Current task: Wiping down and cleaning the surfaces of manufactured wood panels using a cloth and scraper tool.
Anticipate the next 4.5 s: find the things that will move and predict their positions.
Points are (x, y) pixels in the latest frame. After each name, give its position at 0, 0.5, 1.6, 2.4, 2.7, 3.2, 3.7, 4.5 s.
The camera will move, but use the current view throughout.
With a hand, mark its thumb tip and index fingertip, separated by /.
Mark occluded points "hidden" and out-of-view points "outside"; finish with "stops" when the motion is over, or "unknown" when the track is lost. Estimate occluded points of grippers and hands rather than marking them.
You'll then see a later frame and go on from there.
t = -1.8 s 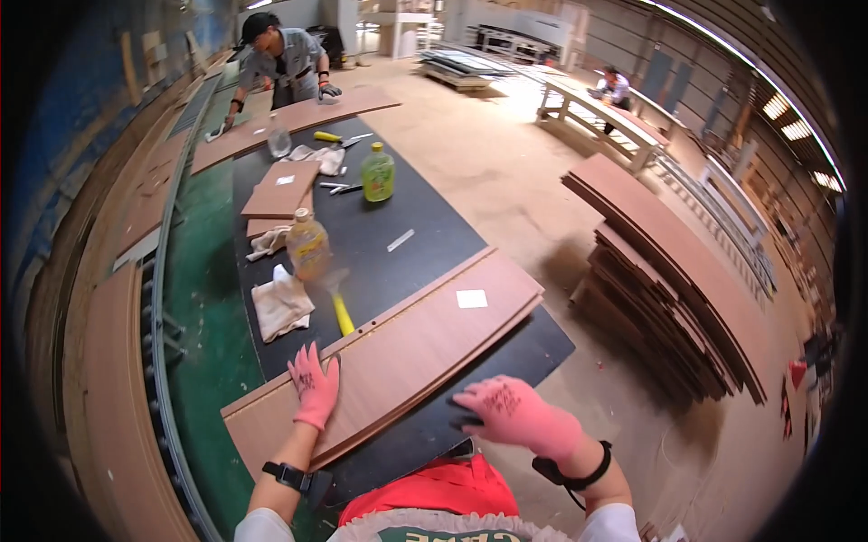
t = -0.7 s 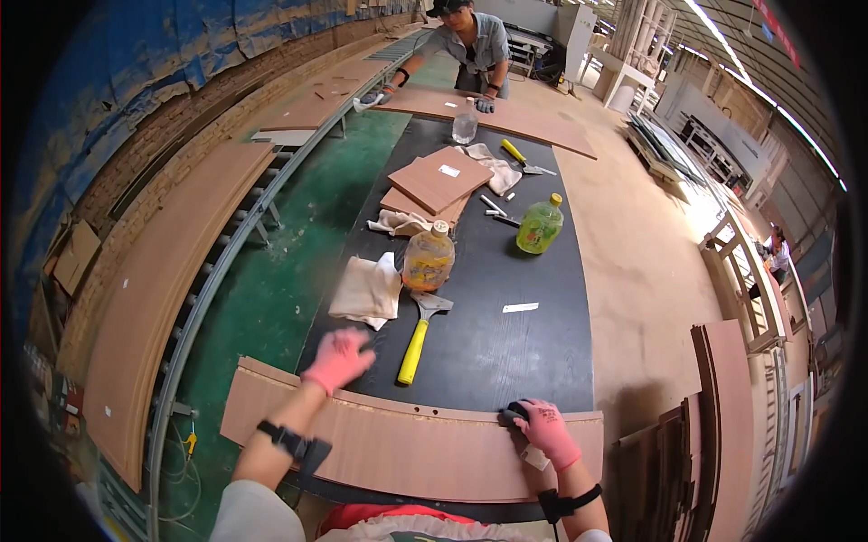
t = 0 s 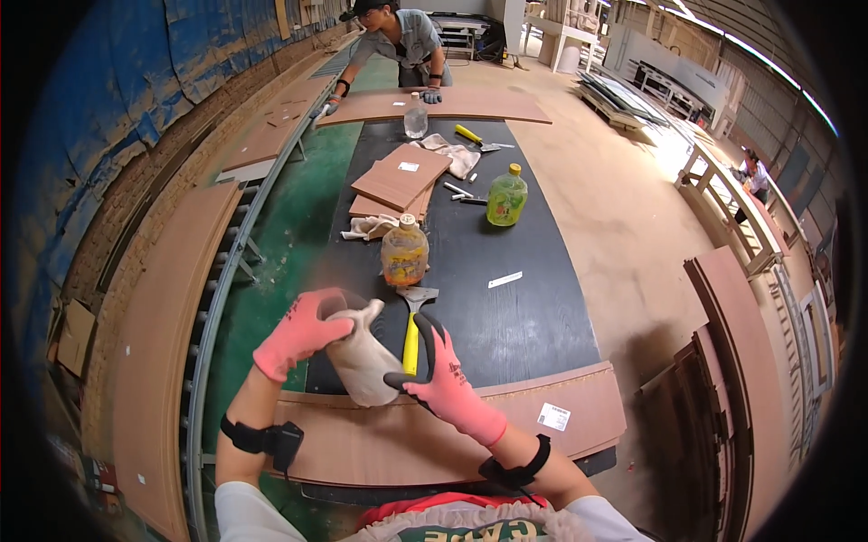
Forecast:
white wiping cloth: (362, 356) (395, 384) (453, 371) (453, 393) (462, 395) (515, 356) (489, 329) (515, 322)
plastic bottle with orange-yellow label: (404, 253) (404, 253) (404, 253) (404, 253) (404, 253) (403, 254) (455, 265) (479, 281)
left hand: (350, 326)/(355, 315) (367, 411)/(352, 402) (372, 374)/(439, 330) (417, 382)/(455, 365) (436, 375)/(463, 368) (401, 282)/(371, 241) (425, 277)/(438, 246) (453, 291)/(472, 273)
right hand: (404, 382)/(423, 318) (432, 409)/(442, 395) (498, 328)/(483, 323) (462, 398)/(482, 342) (473, 389)/(458, 377) (531, 337)/(522, 331) (522, 296)/(490, 293) (498, 328)/(514, 288)

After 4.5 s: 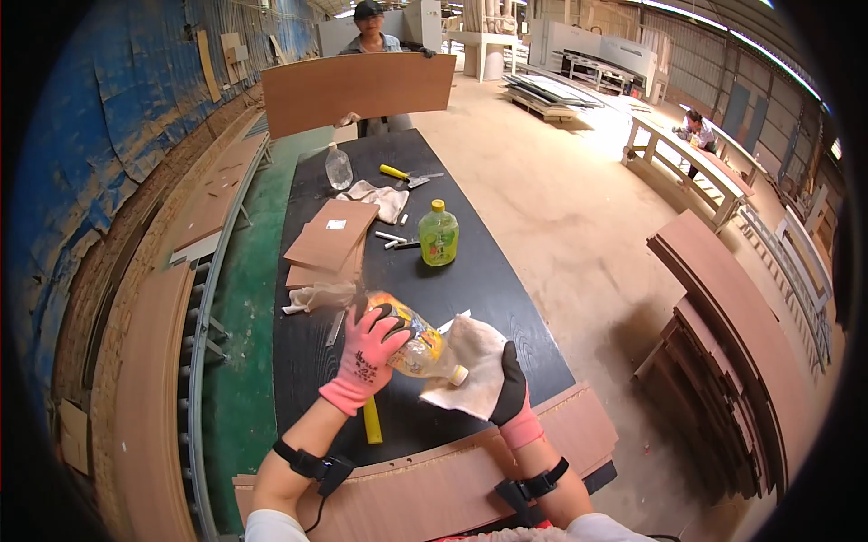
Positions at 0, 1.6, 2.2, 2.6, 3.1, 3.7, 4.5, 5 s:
white wiping cloth: (471, 366) (586, 420) (566, 455) (643, 412) (524, 402) (245, 498) (270, 504) (374, 534)
plastic bottle with orange-yellow label: (414, 343) (419, 319) stops
yellow-handled scraper: (372, 413) (372, 413) (372, 413) (353, 406) (339, 391) stops
left hand: (393, 354)/(406, 334) (439, 471)/(430, 439) (435, 466)/(429, 436) (372, 430)/(339, 406) (342, 416)/(324, 400) (246, 524)/(251, 509) (265, 538)/(266, 523) (230, 516)/(242, 504)
right hand: (442, 389)/(453, 341) (565, 442)/(587, 418) (551, 479)/(570, 452) (662, 405)/(642, 397) (520, 426)/(525, 410) (241, 524)/(235, 501) (273, 529)/(261, 502) outside/(366, 539)

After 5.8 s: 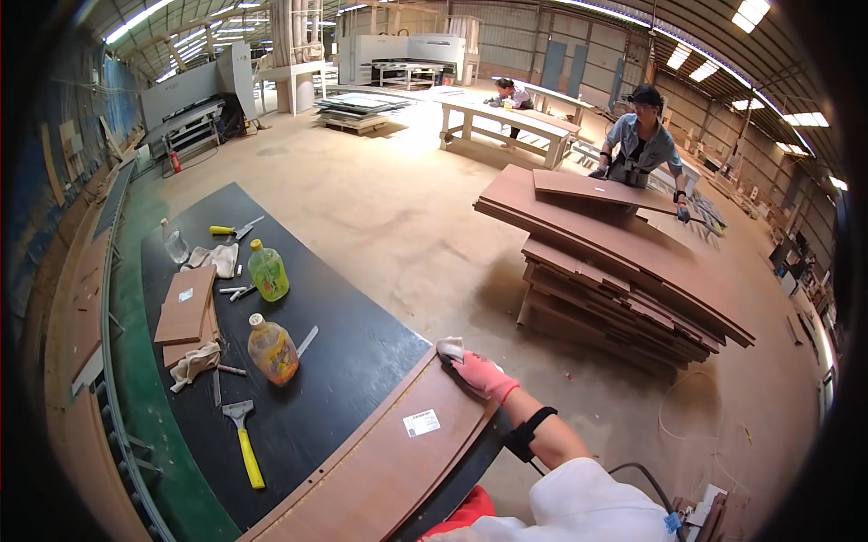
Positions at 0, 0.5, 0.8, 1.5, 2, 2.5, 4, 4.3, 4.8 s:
white wiping cloth: (454, 354) (460, 346) (494, 322) (551, 344) (462, 366) (442, 362) (441, 455) (442, 462) (432, 416)
right hand: (452, 363)/(460, 358) (458, 357)/(468, 359) (489, 318)/(474, 323) (545, 358)/(531, 351) (447, 387)/(457, 366) (427, 398)/(432, 375) (448, 484)/(432, 456) (451, 488)/(434, 462) (446, 444)/(432, 412)

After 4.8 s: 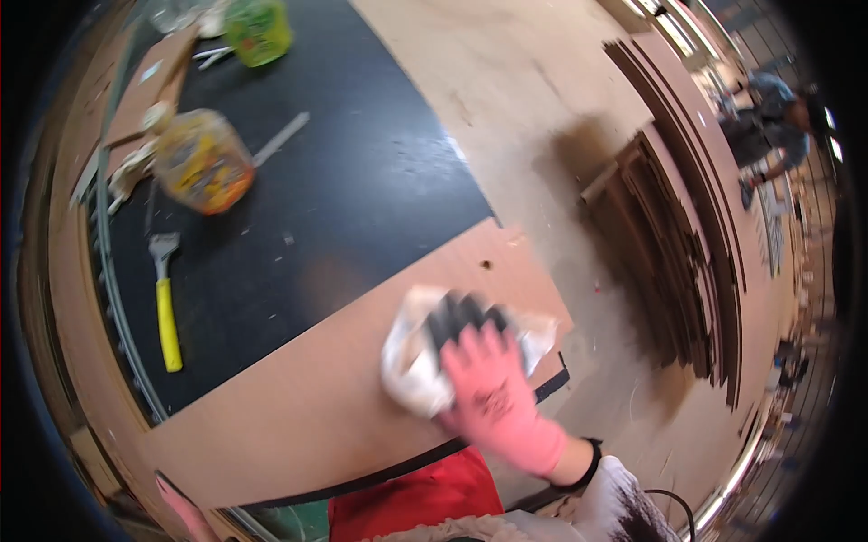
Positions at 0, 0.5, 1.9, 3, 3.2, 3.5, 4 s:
white wiping cloth: (448, 348) (281, 364) (191, 476) (427, 464) (359, 472) (365, 432) (556, 284)
long wood panel with drilled holes: (346, 393) (346, 393) (346, 393) (346, 393) (346, 393) (346, 393) (315, 390)
left hand: (157, 466)/(157, 458) (170, 472)/(169, 464) (178, 484)/(173, 463) (185, 460)/(171, 443) (192, 473)/(180, 453) (202, 493)/(195, 476) (189, 504)/(185, 491)
right hand: (445, 405)/(451, 346) (296, 405)/(262, 350) (214, 504)/(188, 486) (423, 473)/(439, 450) (335, 487)/(349, 469) (356, 445)/(354, 415) (522, 299)/(552, 266)

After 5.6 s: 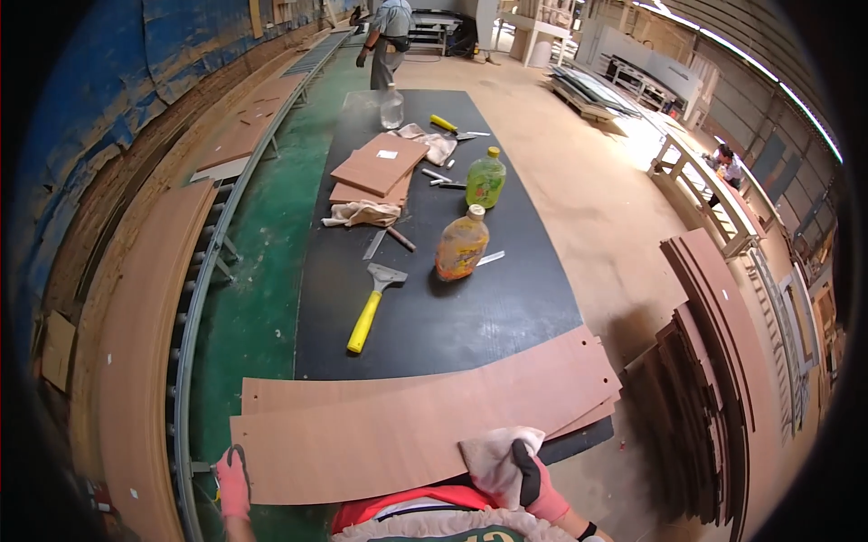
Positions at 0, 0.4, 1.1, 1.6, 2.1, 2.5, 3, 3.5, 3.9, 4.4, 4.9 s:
white wiping cloth: (499, 461) (506, 457) (503, 452) (503, 419) (491, 349) (500, 339) (419, 431) (578, 365) (603, 355) (583, 356) (527, 432)
long wood panel with drilled holes: (427, 427) (437, 435) (433, 441) (426, 422) (419, 333) (411, 304) (427, 299) stops
left hand: (228, 451)/(232, 450) (317, 356)/(298, 338) (320, 324)/(309, 303) (246, 448)/(235, 442) (270, 336)/(263, 347) (278, 322)/(271, 325) (253, 410)/(236, 403) (245, 408)/(229, 403) (243, 405)/(227, 399) (237, 405)/(221, 398) (235, 406)/(223, 407)
right hand: (522, 441)/(496, 444) (522, 439)/(499, 440) (521, 434)/(500, 434) (520, 395)/(498, 395) (508, 320)/(481, 322) (517, 303)/(488, 304) (415, 450)/(411, 425) (555, 373)/(572, 352) (575, 348)/(590, 335) (564, 354)/(572, 351) (527, 450)/(532, 426)

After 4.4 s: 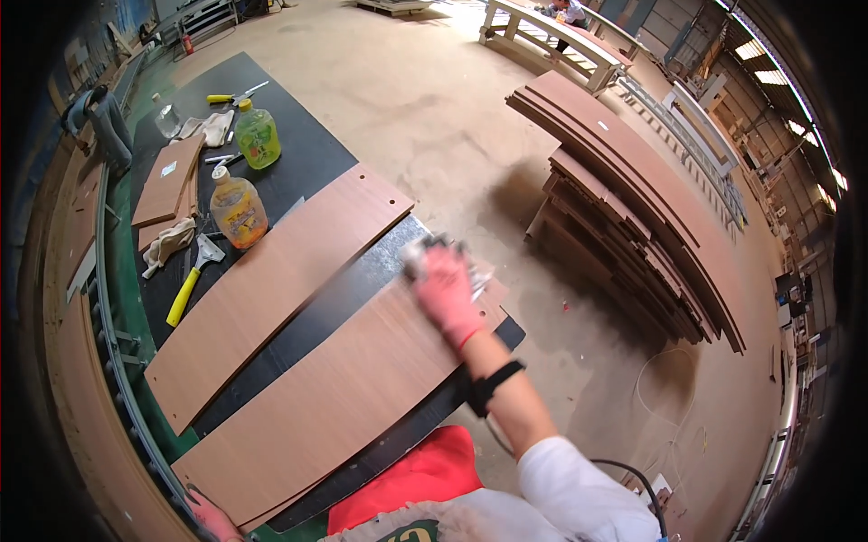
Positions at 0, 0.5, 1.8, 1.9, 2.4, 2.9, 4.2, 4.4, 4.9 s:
white wiping cloth: (442, 267) (413, 388) (432, 329) (431, 330) (431, 370) (359, 361) (473, 264) (469, 244) (505, 233)
long wood panel with drilled holes: (332, 400) (332, 400) (332, 400) (332, 400) (332, 400) (332, 400) (329, 388) (319, 390) (297, 404)
left hand: (194, 491)/(183, 492) (192, 494)/(189, 499) (426, 245)/(426, 245) (410, 231)/(415, 235) (197, 375)/(211, 368) (227, 534)/(225, 523) (205, 472)/(203, 470) (179, 482)/(182, 482) (166, 533)/(172, 526)
right hand: (416, 276)/(426, 266) (425, 406)/(415, 379) (416, 367)/(412, 318) (417, 367)/(413, 318) (431, 399)/(421, 359) (360, 395)/(335, 352) (459, 286)/(466, 253) (464, 258)/(473, 235) (520, 228)/(494, 236)

